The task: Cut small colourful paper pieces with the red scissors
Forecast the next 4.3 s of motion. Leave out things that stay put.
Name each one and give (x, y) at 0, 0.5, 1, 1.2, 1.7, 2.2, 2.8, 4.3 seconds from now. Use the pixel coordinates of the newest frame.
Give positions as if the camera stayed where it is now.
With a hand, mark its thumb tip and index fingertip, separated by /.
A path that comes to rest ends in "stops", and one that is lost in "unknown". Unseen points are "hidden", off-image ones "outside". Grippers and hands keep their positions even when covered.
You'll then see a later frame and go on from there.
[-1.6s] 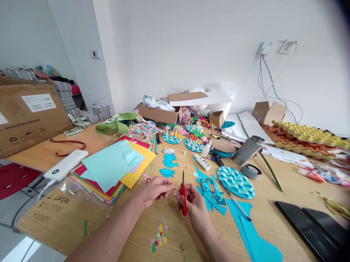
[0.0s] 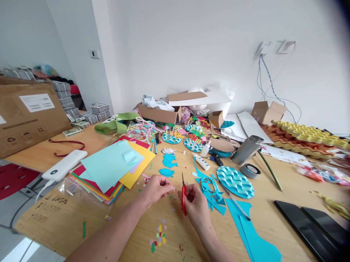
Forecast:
red-handled scissors: (183, 194) (185, 192) (185, 192) (185, 192) (187, 192) (187, 196) (179, 202) (180, 201)
tiny pink paper piece: (174, 189) (175, 191) (176, 192) (176, 192) (178, 190) (175, 186) (174, 180) (174, 181)
left hand: (175, 187)/(172, 190) (177, 190)/(175, 192) (175, 191)/(175, 193) (176, 191)/(175, 194) (178, 190)/(175, 192) (176, 185)/(175, 188) (173, 179)/(174, 182) (175, 182)/(175, 183)
right hand: (178, 190)/(185, 194) (177, 190)/(184, 192) (177, 191)/(184, 192) (178, 191)/(185, 192) (179, 189)/(185, 191) (181, 188)/(183, 193) (172, 195)/(176, 201) (173, 194)/(177, 201)

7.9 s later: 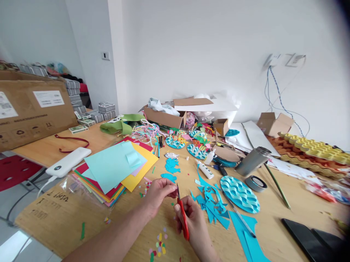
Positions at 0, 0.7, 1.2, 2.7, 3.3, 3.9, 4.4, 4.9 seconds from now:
red-handled scissors: (182, 211) (182, 211) (182, 212) (195, 203) stops
left hand: (177, 186)/(176, 189) (177, 187)/(176, 190) (176, 188)/(176, 190) (170, 201)/(172, 205) (171, 202)/(172, 207) (170, 201)/(172, 204) (170, 201)/(175, 205) (171, 202)/(175, 206)
right hand: (173, 204)/(180, 211) (173, 204)/(180, 211) (173, 204)/(179, 211) (189, 193)/(193, 202) stops

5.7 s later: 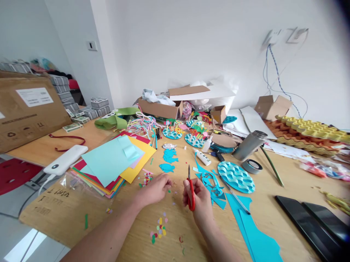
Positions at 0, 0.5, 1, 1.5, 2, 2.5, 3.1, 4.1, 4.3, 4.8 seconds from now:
red-handled scissors: (191, 188) (191, 189) (188, 190) (188, 187) (187, 188) (187, 188) (187, 188) (180, 195) stops
tiny green paper piece: hidden hidden (175, 183) (177, 184) (177, 186) (178, 186) (177, 185) (174, 175) stops
left hand: (168, 185)/(171, 187) (169, 189)/(170, 192) (176, 183)/(173, 184) (179, 188)/(176, 180) (178, 188)/(178, 182) (179, 187)/(180, 182) (177, 186)/(176, 187) (175, 177)/(173, 179) stops
right hand: (185, 180)/(188, 188) (184, 181)/(188, 188) (181, 182)/(186, 189) (178, 185)/(186, 186) (178, 185)/(186, 187) (178, 185)/(186, 187) (180, 184)/(185, 187) (171, 189)/(178, 195) stops

